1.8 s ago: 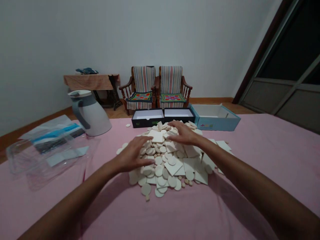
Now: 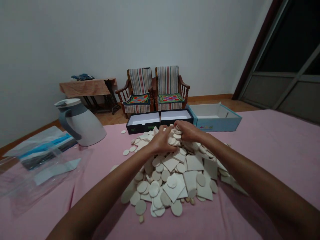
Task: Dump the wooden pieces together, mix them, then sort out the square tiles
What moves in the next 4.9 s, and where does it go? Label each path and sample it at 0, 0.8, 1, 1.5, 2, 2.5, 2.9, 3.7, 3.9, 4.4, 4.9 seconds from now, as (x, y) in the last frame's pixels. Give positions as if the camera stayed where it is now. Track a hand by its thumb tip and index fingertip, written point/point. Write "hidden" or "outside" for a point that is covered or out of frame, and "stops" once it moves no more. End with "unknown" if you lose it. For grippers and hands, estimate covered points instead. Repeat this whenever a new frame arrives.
pile of wooden pieces: (174, 168) (180, 162) (179, 162) (183, 159) (184, 160) (183, 161) (177, 167) (181, 161) (180, 161) (179, 164) (179, 165)
left hand: (176, 150)/(174, 126) (129, 227)/(133, 169) (143, 211)/(141, 165) (139, 190)/(143, 167) (141, 173)/(141, 165) (144, 165)/(148, 157) (164, 142)/(163, 130) (144, 169)/(141, 174) (148, 171)/(144, 171) (148, 165)/(148, 147) (148, 168)/(150, 153)
right hand: (179, 136)/(174, 128) (155, 225)/(136, 179) (153, 214)/(136, 174) (143, 185)/(139, 166) (144, 175)/(141, 167) (148, 157)/(147, 155) (174, 132)/(172, 128) (158, 195)/(164, 177) (154, 179)/(163, 170) (151, 169)/(156, 152) (149, 173)/(149, 150)

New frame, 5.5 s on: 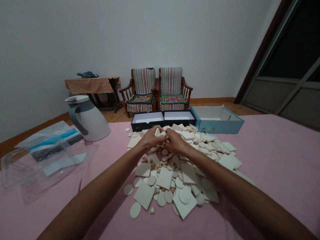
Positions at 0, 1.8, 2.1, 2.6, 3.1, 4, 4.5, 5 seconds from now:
left hand: (167, 140)/(164, 133) (151, 139)/(150, 142) (168, 166)/(174, 164) (168, 174)/(174, 162) (165, 170)/(169, 163) (149, 124)/(149, 128) (139, 129)/(141, 133) (133, 134)/(132, 131)
right hand: (166, 144)/(164, 136) (207, 137)/(203, 136) (204, 139)/(200, 138) (204, 140)/(200, 139) (205, 140)/(201, 139) (206, 139)/(202, 139) (205, 140)/(202, 141) (204, 141)/(202, 141)

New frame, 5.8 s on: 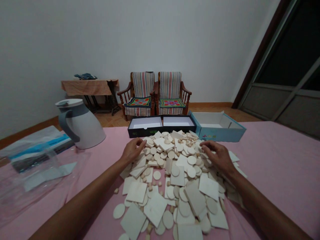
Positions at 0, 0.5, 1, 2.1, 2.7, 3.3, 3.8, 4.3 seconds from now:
pile of wooden pieces: (173, 181) (172, 176) (174, 175) (172, 173) stops
left hand: (146, 141)/(144, 145) (158, 138)/(152, 137) (154, 151)/(154, 144) (158, 152)/(159, 136) (162, 156)/(166, 137) (156, 144)/(153, 136) (161, 149)/(161, 139) unknown
right hand: (203, 146)/(201, 146) (179, 129)/(186, 134) (177, 138)/(178, 141) (164, 136)/(170, 142) (172, 143)/(169, 144) (173, 142)/(173, 138) (167, 148)/(162, 140) (168, 148)/(165, 143)

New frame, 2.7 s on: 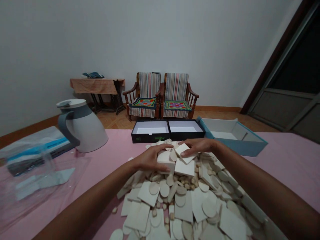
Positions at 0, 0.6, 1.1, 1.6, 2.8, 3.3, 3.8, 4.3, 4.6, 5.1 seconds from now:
pile of wooden pieces: (179, 189) (178, 189) (178, 190) (178, 189) (190, 210) (190, 214) (184, 206) stops
left hand: (170, 173)/(174, 147) (162, 153)/(158, 143) (167, 159)/(167, 147) unknown
right hand: (182, 157)/(178, 157) (180, 152)/(181, 147) (174, 159)/(168, 148) (176, 159)/(172, 153) (233, 222)/(214, 182) (203, 189)/(188, 171) (187, 154)/(186, 153) (191, 154)/(187, 153) (190, 141)/(192, 142) (189, 153)/(193, 152)

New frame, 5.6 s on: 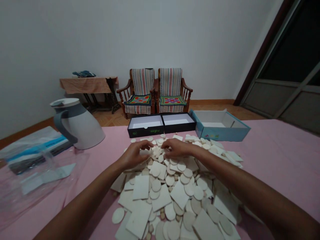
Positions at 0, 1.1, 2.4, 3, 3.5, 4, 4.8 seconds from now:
pile of wooden pieces: (175, 187) (180, 185) (174, 188) (176, 186) (176, 181) (170, 179) (170, 186)
left hand: (149, 155)/(155, 148) outside/(232, 238) (167, 174)/(179, 163) (153, 167)/(157, 157) outside outside (168, 162)/(169, 155)

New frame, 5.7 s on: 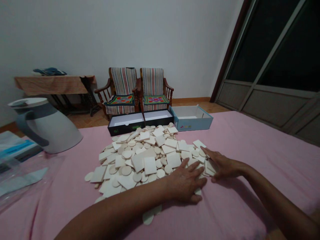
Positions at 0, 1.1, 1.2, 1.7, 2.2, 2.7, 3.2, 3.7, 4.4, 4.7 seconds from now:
pile of wooden pieces: (150, 163) (147, 167) (147, 167) (145, 164) (145, 166) (144, 164) (143, 163) (144, 161) (146, 166) (143, 165)
left hand: (203, 200)/(207, 182) (150, 139)/(151, 136) (153, 142)/(154, 135) (176, 164)/(175, 161) (158, 151)/(160, 147) (193, 212)/(187, 202) (197, 206)/(201, 202) (199, 182)/(198, 180) (155, 160)/(158, 152) (159, 182)/(162, 170)
right hand: (213, 178)/(202, 147) (179, 143)/(175, 134) (189, 143)/(187, 133) (199, 146)/(198, 139) (191, 140)/(190, 133) (198, 167)/(191, 146) (190, 140)/(188, 138) (221, 179)/(214, 170) (185, 138)/(188, 133) (178, 145)/(180, 138)

